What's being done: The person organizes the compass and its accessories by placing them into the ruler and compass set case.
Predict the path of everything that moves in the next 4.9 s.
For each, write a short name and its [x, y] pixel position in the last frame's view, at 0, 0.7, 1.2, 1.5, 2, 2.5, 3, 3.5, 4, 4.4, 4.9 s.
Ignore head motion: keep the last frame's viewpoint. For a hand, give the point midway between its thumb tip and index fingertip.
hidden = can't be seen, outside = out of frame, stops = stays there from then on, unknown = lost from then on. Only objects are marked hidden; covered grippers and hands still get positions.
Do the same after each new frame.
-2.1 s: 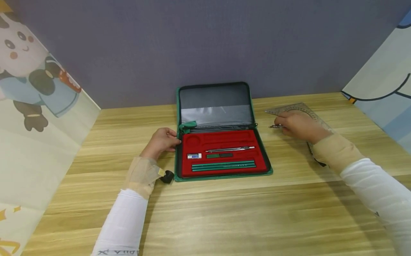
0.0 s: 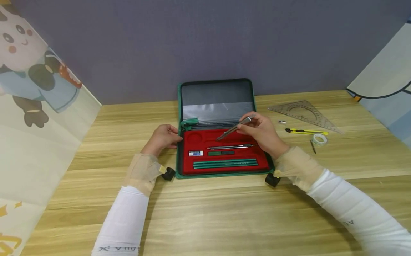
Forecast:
silver metal compass: [234, 129] [229, 132] [227, 139] [228, 140] [227, 141] [227, 142] [229, 141] [229, 142] [229, 142] [228, 142] [221, 143]
right hand: [242, 124] [233, 131] [237, 138] [238, 140] [240, 141] [238, 142] [243, 141] [247, 141] [246, 141] [234, 144] [227, 144]

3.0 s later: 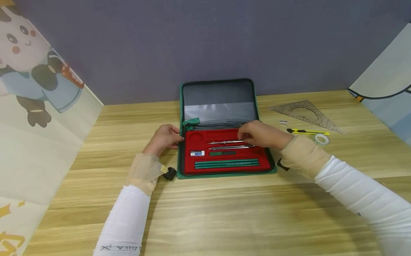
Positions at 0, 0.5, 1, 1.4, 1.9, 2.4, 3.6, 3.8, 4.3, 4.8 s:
silver metal compass: [231, 142] [231, 142] [230, 142] [229, 142] [222, 143] [215, 142] [219, 143] [219, 142] [218, 140] [218, 138]
right hand: [245, 141] [249, 141] [247, 141] [235, 144] [228, 145] [221, 144] [226, 143] stops

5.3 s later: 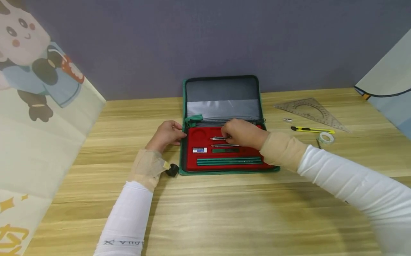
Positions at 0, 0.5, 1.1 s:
silver metal compass: [222, 139] [223, 139] [235, 138]
right hand: [230, 142] [228, 142] [260, 125]

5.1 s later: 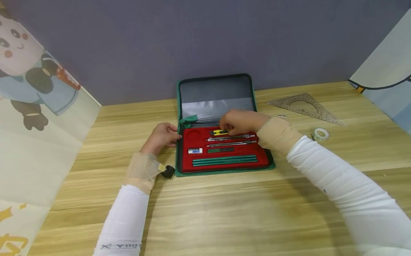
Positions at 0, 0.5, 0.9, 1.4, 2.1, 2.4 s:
right hand: [228, 133] [229, 132] [230, 131] [231, 131] [235, 129] [250, 121]

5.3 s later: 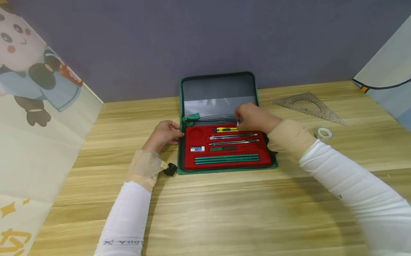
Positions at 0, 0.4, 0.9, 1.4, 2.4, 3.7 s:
small silver pencil sharpener: [238, 124] [219, 130] [212, 129] stops
right hand: [241, 123] [223, 131] [212, 131] stops

